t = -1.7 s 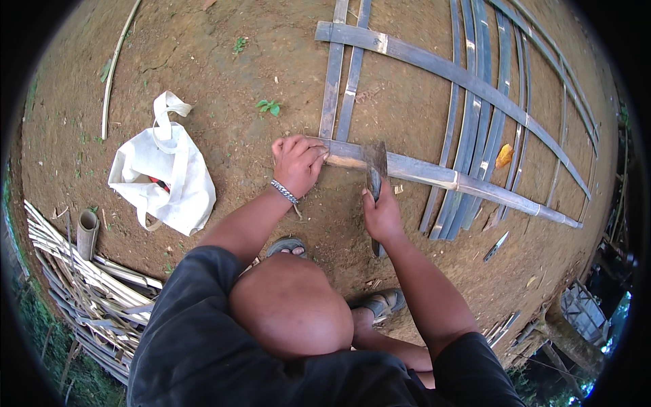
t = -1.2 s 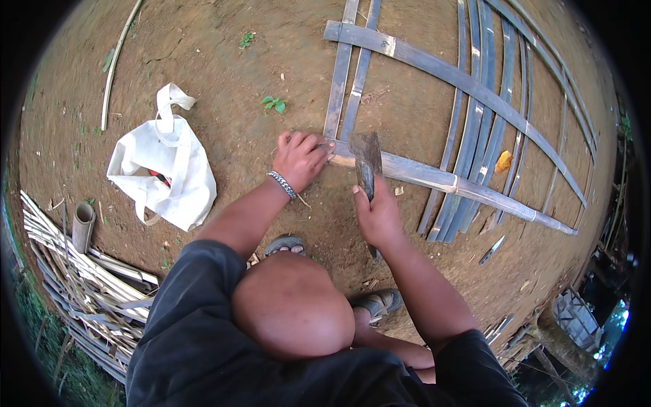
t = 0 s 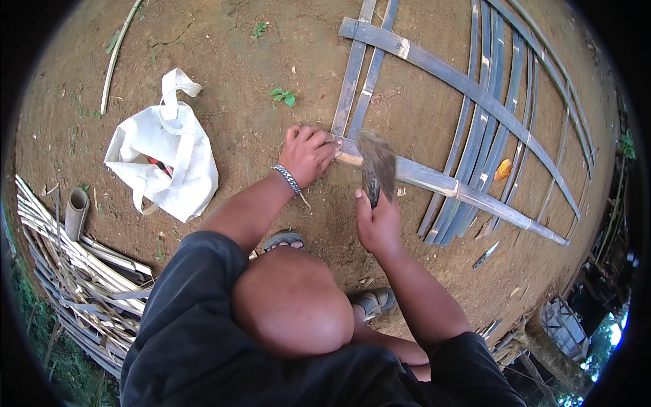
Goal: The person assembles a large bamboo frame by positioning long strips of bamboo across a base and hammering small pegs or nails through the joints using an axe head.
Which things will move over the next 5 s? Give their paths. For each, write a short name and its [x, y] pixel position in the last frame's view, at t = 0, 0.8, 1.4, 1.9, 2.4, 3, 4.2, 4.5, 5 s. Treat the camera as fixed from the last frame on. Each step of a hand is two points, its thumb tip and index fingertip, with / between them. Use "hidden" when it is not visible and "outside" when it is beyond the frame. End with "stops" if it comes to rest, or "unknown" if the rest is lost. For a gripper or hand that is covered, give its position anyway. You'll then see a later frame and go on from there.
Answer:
axe with dark handle: [375, 178] [382, 181] [366, 178] [379, 173] [371, 169] [400, 248] [384, 254] [382, 258] [384, 253]
left hand: [333, 156]/[337, 148] [333, 157]/[337, 149] [335, 156]/[337, 148] [334, 156]/[338, 147] [332, 155]/[337, 146] [343, 137]/[322, 116] [343, 167]/[363, 143] stops
right hand: [358, 196]/[374, 170] [360, 193]/[377, 170] [359, 193]/[372, 172] [364, 187]/[379, 165] [367, 188]/[378, 169] [390, 258]/[405, 243] [375, 266]/[389, 251] stops

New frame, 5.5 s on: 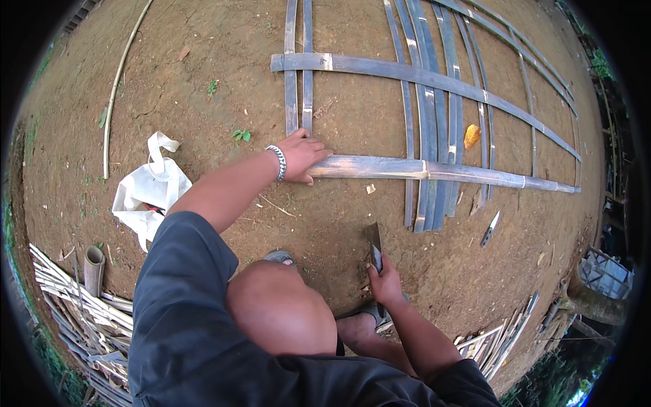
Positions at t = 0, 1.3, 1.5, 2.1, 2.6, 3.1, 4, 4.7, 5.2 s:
axe with dark handle: [375, 252] [378, 215] [380, 215] [381, 214] [380, 215] [393, 217] [404, 227] stops
thick half-round bamboo rail: [412, 169] [412, 169] [412, 169] [412, 169] [412, 169] [412, 169] [413, 170] [420, 170] [428, 170]
narrow bamboo slat: [407, 98] [407, 98] [407, 98] [407, 98] [407, 98] [407, 98] [407, 100] [386, 84] [357, 85]
right hand: [369, 265]/[380, 250] [378, 254]/[392, 233] [377, 254]/[392, 232] [378, 257]/[395, 232] [377, 254]/[393, 232] [376, 256]/[392, 233] [402, 219]/[411, 208] [375, 203]/[383, 186] [346, 223]/[347, 207]

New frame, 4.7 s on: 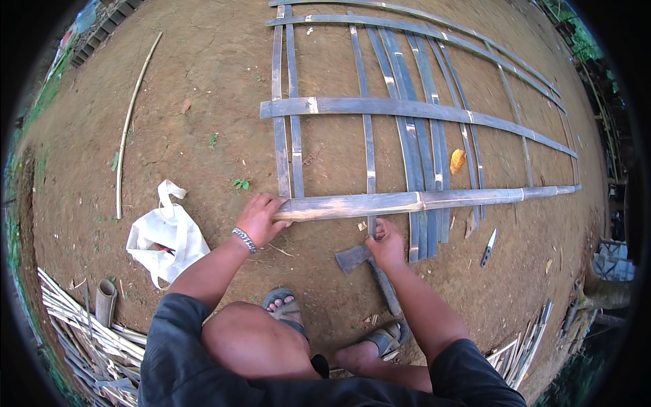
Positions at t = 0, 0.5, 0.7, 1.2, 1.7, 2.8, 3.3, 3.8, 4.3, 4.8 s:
narrow bamboo slat: [367, 124] [339, 130] [310, 147] [317, 130] [321, 125] [317, 122] [317, 123] [313, 133] stops
right hand: [369, 238]/[376, 222] [342, 259]/[342, 244] [333, 244]/[334, 229] [345, 251]/[349, 239] [344, 231]/[345, 223] [327, 209]/[326, 202] [330, 212]/[332, 203] [332, 239]/[333, 226] [335, 224]/[327, 193] [328, 222]/[314, 194]

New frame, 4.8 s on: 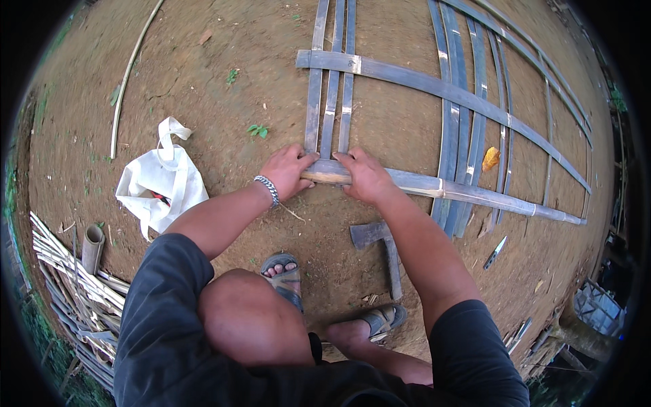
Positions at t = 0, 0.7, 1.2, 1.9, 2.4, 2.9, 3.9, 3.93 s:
right hand: [347, 188]/[338, 155] [344, 189]/[336, 152] [343, 188]/[339, 150] [342, 189]/[338, 155] [342, 188]/[339, 155] [345, 171]/[355, 139] [347, 155]/[351, 129] [347, 155]/[351, 129]

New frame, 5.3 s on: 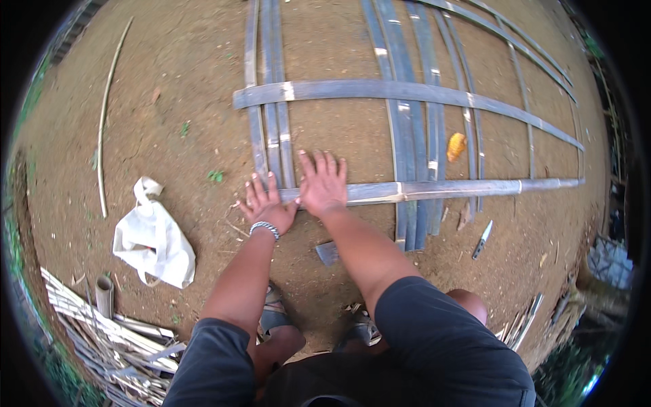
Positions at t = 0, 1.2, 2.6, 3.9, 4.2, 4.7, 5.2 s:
small nail: hidden hidden hidden hidden [263, 218] [291, 196] [295, 195]
left hand: [295, 201]/[266, 174] [234, 228]/[218, 220] [174, 240]/[175, 240] [150, 255]/[150, 255] [258, 222]/[256, 214] [290, 198]/[288, 194] [295, 197]/[292, 195]
right hand: [305, 179]/[305, 152] [318, 176]/[315, 148] [323, 172]/[319, 147] [314, 178]/[314, 152] stops

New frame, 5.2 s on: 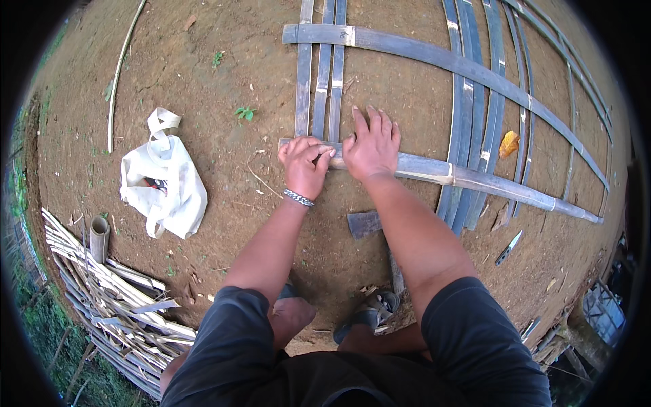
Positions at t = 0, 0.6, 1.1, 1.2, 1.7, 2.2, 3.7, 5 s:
axe with dark handle: [376, 228] [376, 228] [376, 228] [376, 228] [390, 229] [382, 212] [367, 172] [388, 128]
left hand: [331, 153]/[328, 150] [333, 155]/[331, 154] [335, 152]/[332, 152] [334, 153]/[331, 153] [334, 154]/[331, 152] [336, 156]/[334, 154] [337, 154]/[334, 153] [329, 172]/[328, 124]

